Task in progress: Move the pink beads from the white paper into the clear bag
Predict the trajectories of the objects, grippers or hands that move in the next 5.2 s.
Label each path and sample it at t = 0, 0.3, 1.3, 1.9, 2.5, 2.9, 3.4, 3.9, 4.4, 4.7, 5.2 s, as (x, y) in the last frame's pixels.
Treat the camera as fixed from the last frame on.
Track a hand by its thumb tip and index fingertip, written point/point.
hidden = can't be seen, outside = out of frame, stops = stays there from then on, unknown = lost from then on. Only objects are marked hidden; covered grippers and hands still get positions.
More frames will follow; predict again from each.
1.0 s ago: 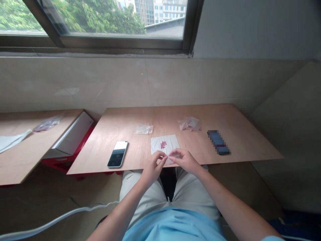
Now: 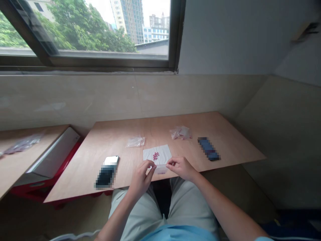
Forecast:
small clear zip bag: (160, 169) (159, 164) (179, 132) (181, 130) (181, 130) (181, 130) hidden hidden hidden hidden hidden
small clear zip bag: hidden hidden hidden (138, 139) (138, 139) (138, 139) (150, 147) (157, 176) hidden hidden hidden
left hand: (155, 168)/(156, 171) (150, 163)/(151, 165) (146, 160)/(145, 157) (141, 141)/(138, 132) (141, 140)/(136, 134) (142, 136)/(136, 132) (156, 147)/(154, 140) (165, 181)/(164, 166) (159, 185)/(163, 181) (159, 185)/(164, 182) (149, 176)/(153, 173)
right hand: (167, 166)/(166, 168) (170, 164)/(170, 165) (184, 137)/(184, 136) (170, 165)/(168, 165) (170, 166)/(167, 165) (170, 165)/(167, 165) (170, 163)/(166, 163) (170, 183)/(160, 183) (161, 196)/(155, 192) (161, 194)/(156, 191) (162, 188)/(150, 180)

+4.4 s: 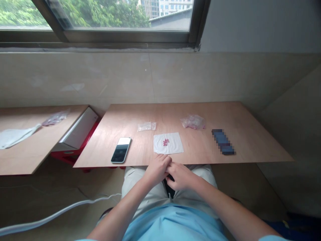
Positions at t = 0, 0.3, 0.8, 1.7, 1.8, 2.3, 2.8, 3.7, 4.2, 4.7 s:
left hand: (168, 169)/(171, 166) (167, 169)/(172, 167) (158, 159)/(162, 157) (158, 145)/(158, 141) stops
right hand: (169, 179)/(163, 175) (168, 178)/(164, 174) (170, 172)/(159, 163) (169, 142)/(168, 142) (170, 142)/(169, 142) (162, 140)/(162, 139) (166, 145)/(166, 145) (166, 145)/(166, 145) (163, 145)/(164, 145) (166, 137)/(164, 139)

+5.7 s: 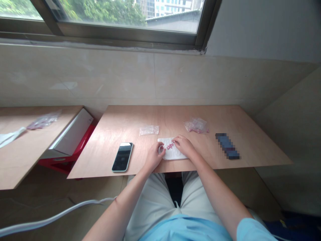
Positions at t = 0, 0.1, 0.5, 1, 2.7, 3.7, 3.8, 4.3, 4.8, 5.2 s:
small clear zip bag: (161, 151) (161, 150) (161, 150) (161, 150) (161, 151) (173, 157) (175, 159) (176, 161) (179, 161) (180, 161)
left hand: (164, 150)/(165, 146) (164, 150)/(165, 146) (164, 150)/(165, 146) (164, 150)/(165, 146) (164, 150)/(165, 146) (178, 151)/(177, 149) (180, 155)/(178, 155) (180, 160)/(180, 161) (179, 162)/(181, 163) (179, 162)/(182, 164)

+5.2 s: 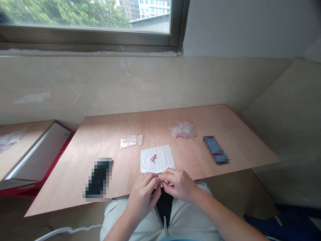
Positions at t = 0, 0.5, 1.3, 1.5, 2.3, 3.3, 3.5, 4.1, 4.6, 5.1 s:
small clear zip bag: (160, 183) (161, 185) (161, 175) (161, 176) (161, 184) (161, 183) (161, 183) (160, 180) (160, 185) (182, 131)
left hand: (158, 185)/(162, 187) (158, 186)/(162, 188) (152, 174)/(152, 173) (152, 176)/(153, 176) (159, 183)/(161, 183) (159, 184)/(161, 184) (158, 184)/(160, 185) (152, 179)/(154, 180) (154, 178)/(154, 180) (148, 177)/(147, 170)
right hand: (165, 184)/(161, 185) (165, 184)/(161, 186) (171, 172)/(170, 174) (171, 173)/(170, 175) (165, 184)/(162, 183) (164, 182)/(163, 184) (163, 182)/(163, 183) (166, 176)/(167, 178) (163, 180)/(164, 177) (185, 133)/(186, 131)

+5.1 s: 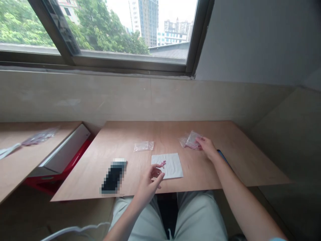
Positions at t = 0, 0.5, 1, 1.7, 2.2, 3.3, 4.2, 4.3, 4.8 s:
small clear zip bag: (141, 146) (141, 146) (145, 144) (158, 159) (153, 172) (153, 168) stops
left hand: (164, 174)/(162, 168) (146, 155)/(145, 144) (149, 150)/(149, 140) (160, 151)/(162, 151) (157, 172)/(158, 167) (156, 168)/(156, 165) (156, 169)/(158, 164) stops
right hand: (196, 140)/(197, 140) (189, 180)/(188, 179) (189, 179)/(186, 177) (189, 180)/(186, 177) (188, 185)/(185, 184) (167, 158)/(166, 159) (165, 168)/(165, 170) (166, 164)/(166, 166) (167, 164)/(163, 162)

